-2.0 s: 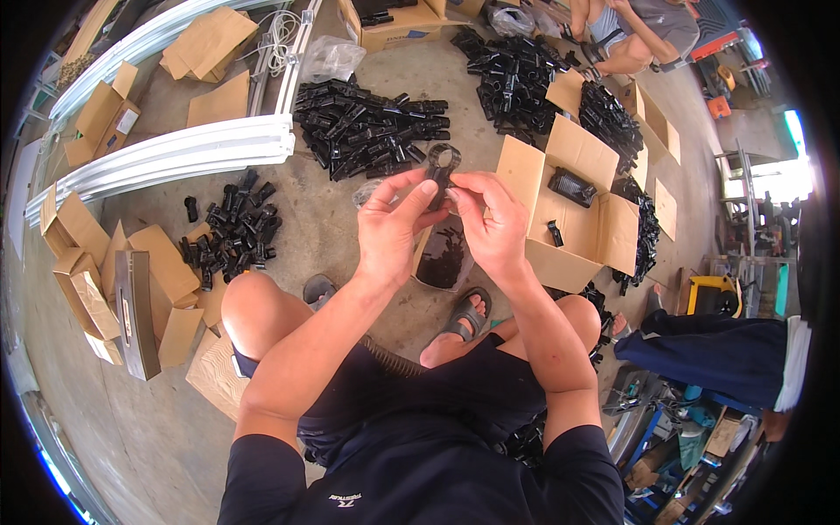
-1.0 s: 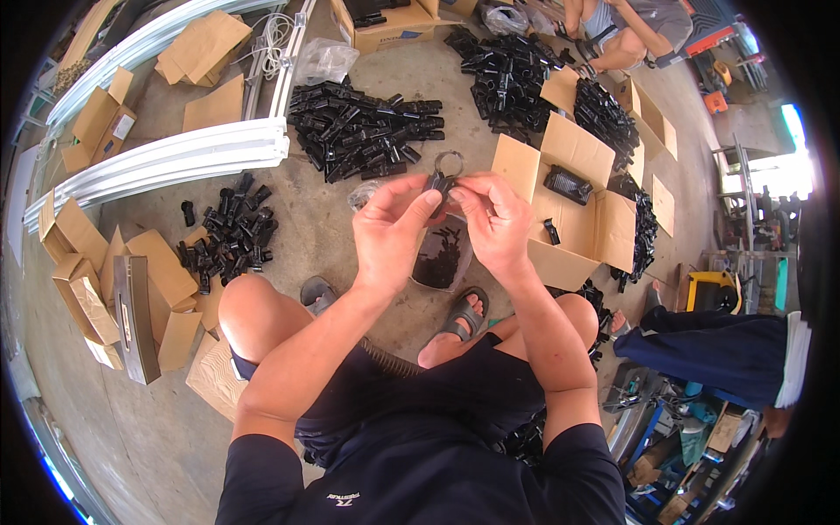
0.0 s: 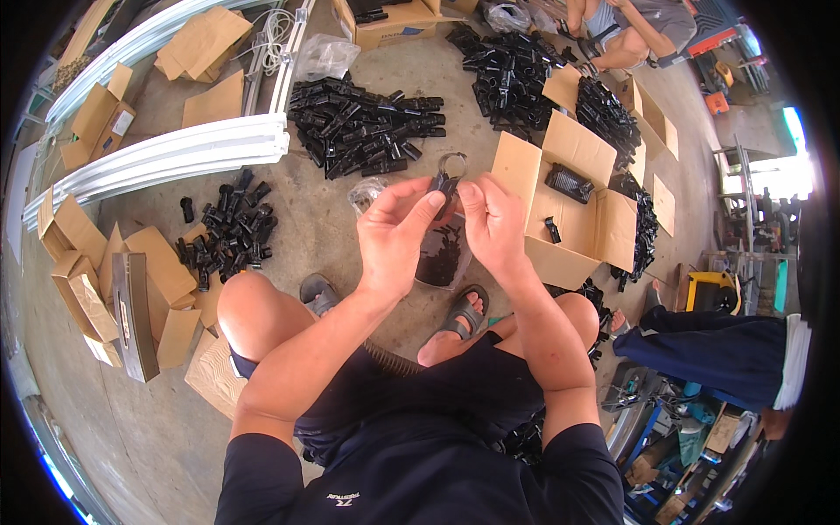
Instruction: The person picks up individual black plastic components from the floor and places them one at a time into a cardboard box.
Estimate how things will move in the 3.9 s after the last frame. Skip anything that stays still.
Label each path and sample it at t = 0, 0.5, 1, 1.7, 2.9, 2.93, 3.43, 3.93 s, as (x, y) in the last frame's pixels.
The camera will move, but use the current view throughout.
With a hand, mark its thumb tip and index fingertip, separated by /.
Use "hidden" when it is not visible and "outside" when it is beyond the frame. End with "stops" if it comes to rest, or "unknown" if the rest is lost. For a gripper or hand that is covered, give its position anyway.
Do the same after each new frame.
black pipe joint clamp: (448, 181) (447, 182) (450, 183) (465, 175) (464, 165) (466, 165) (456, 161) (246, 225)
left hand: (435, 199)/(434, 182) (433, 197)/(432, 182) (437, 198)/(435, 183) (443, 195)/(443, 182) (441, 185)/(442, 174) (443, 185)/(444, 175) (428, 182)/(429, 172) (244, 219)/(244, 217)
right hand: (458, 189)/(467, 194) (460, 190)/(470, 195) (463, 194)/(474, 201) (469, 186)/(473, 190) (465, 182)/(467, 178) (466, 182)/(470, 180) (465, 181)/(470, 198) (451, 226)/(467, 228)

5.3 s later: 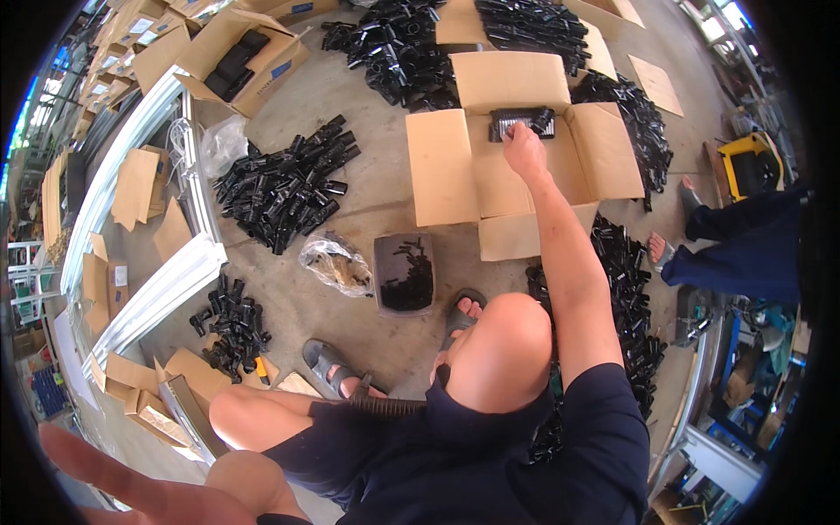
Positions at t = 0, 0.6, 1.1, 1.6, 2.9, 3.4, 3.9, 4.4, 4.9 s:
black pipe joint clamp: (509, 130) (481, 143) (279, 321) (291, 325) (256, 315) (254, 317) (260, 334) (272, 318) (270, 317)
right hand: (505, 137)/(512, 134) (490, 145)/(496, 147) (333, 267)/(338, 254) (328, 261)/(327, 249) (291, 284)/(284, 245) (290, 284)/(282, 254) (284, 287)/(296, 267) (297, 254)/(309, 241) (294, 253)/(302, 236)

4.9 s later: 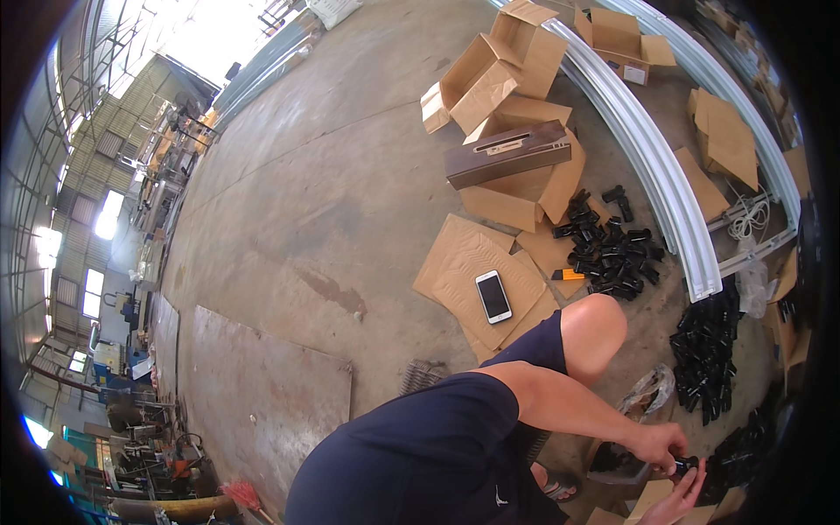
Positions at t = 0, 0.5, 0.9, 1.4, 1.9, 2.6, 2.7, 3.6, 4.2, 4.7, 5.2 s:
black pipe joint clamp: (685, 466) (685, 469) (685, 469) (683, 468) (684, 468) (685, 467) (686, 467) (681, 463) (677, 467) (719, 440) (691, 451)
left hand: (666, 473)/(674, 465) (667, 476)/(674, 471) (666, 476)/(671, 472) (663, 476)/(665, 474) (664, 478)/(669, 472) (667, 475)/(673, 469) (667, 475)/(673, 470) (662, 465)/(678, 455) (659, 469)/(676, 459) (702, 445)/(714, 439) (676, 451)/(722, 416)
right hand: (698, 470)/(700, 464) (700, 473)/(701, 468) (698, 471)/(700, 465) (696, 472)/(691, 473) (698, 470)/(695, 469) (699, 472)/(701, 467) (698, 472)/(701, 467) (677, 470)/(696, 459) (675, 475)/(692, 466) (652, 457)/(649, 463) (608, 440)/(610, 438)

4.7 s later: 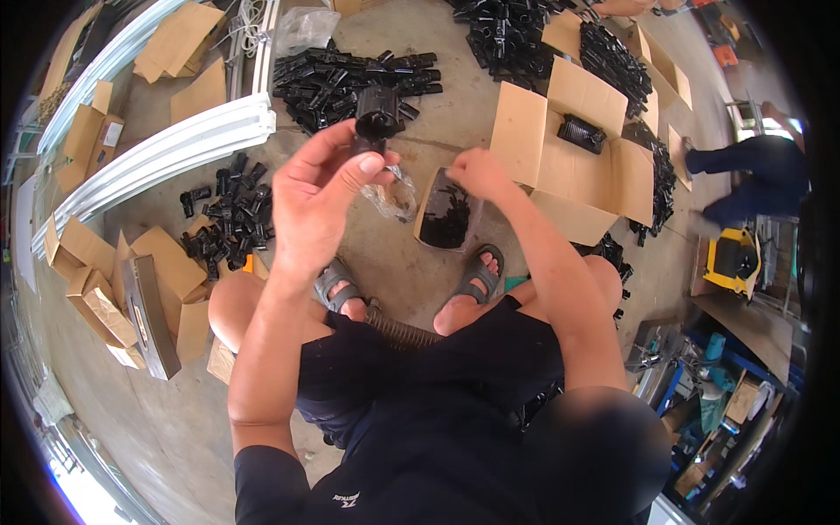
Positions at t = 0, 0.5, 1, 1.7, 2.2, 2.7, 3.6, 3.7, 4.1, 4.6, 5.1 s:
black pipe joint clamp: (375, 121) (399, 159) (418, 164) (426, 186) (415, 182) (404, 159) (353, 131) (359, 130) (404, 140) (419, 153) (418, 157)
left hand: (370, 159)/(373, 131) (398, 183)/(352, 115) (404, 185)/(393, 126) (417, 204)/(429, 143) (411, 200)/(415, 138) (399, 181)/(390, 136) (339, 142)/(347, 133) (342, 142)/(351, 133) (383, 147)/(390, 138) (401, 165)/(406, 152) (403, 171)/(405, 157)
right hand: (447, 173)/(458, 172) (434, 215)/(433, 210) (447, 206)/(445, 200) (439, 185)/(436, 174) (431, 184)/(424, 171) (451, 149)/(452, 137) (395, 200)/(397, 196) (398, 191)/(396, 188) (440, 158)/(437, 145) (434, 168)/(434, 158) (426, 169)/(436, 170)

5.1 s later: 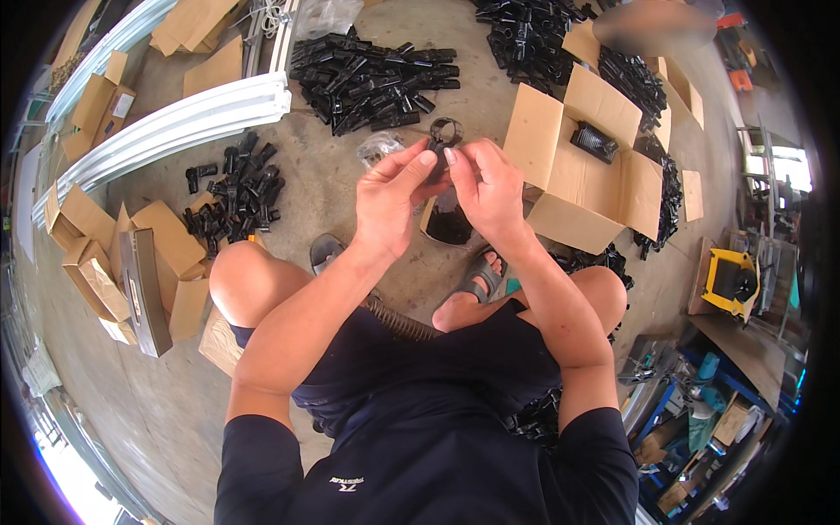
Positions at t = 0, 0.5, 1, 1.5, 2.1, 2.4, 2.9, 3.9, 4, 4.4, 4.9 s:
black pipe joint clamp: (441, 144) (443, 141) (442, 148) (439, 144) (438, 142) (438, 139) (444, 143) (451, 147) (432, 145) (392, 124) (144, 173)
left hand: (426, 156)/(427, 143) (428, 154)/(431, 141) (426, 159)/(428, 147) (420, 157)/(425, 146) (422, 157)/(426, 146) (421, 155)/(426, 145) (425, 157)/(429, 146) (432, 159)/(434, 145) (418, 159)/(422, 146) (379, 129)/(384, 118) (135, 194)/(141, 179)
right hand: (448, 157)/(458, 158) (452, 158)/(462, 152) (452, 157)/(464, 158) (447, 154)/(462, 162) (448, 156)/(462, 161) (453, 157)/(466, 159) (451, 158)/(464, 155) (461, 161)/(470, 157) (445, 157)/(463, 166) (450, 163)/(468, 169) (546, 430)/(546, 429)

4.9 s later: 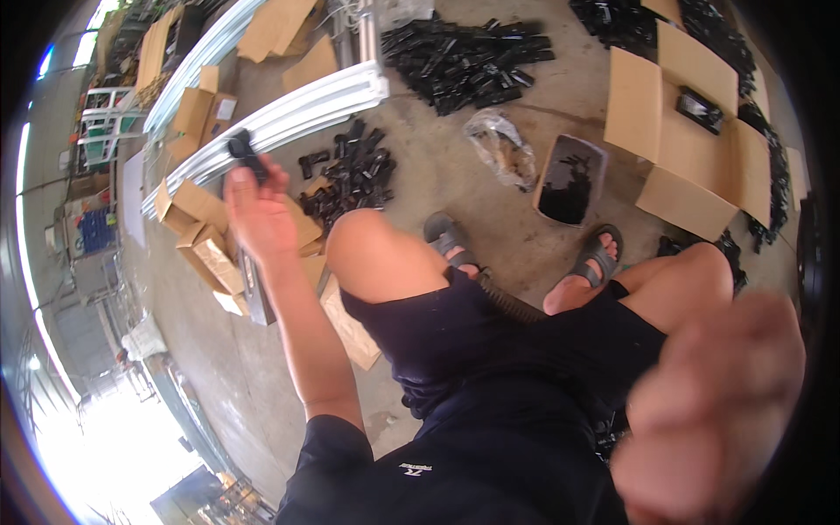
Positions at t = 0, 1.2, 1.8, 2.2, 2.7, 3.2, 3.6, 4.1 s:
black pipe joint clamp: hidden (684, 111) (675, 111) (591, 108) (525, 137) (522, 138) (534, 126) (533, 128)
left hand: (239, 173)/(245, 160) (491, 146)/(491, 132) (525, 167)/(524, 150) (585, 147)/(597, 124) (520, 145)/(535, 136) (518, 139)/(526, 130) (539, 149)/(550, 135) (538, 157)/(550, 137)
right hand: (604, 425)/(600, 420) (671, 116)/(683, 121) (677, 120)/(668, 128) (618, 116)/(608, 154) (565, 162)/(549, 122) (553, 155)/(539, 130) (549, 162)/(546, 117) (542, 172)/(545, 125)

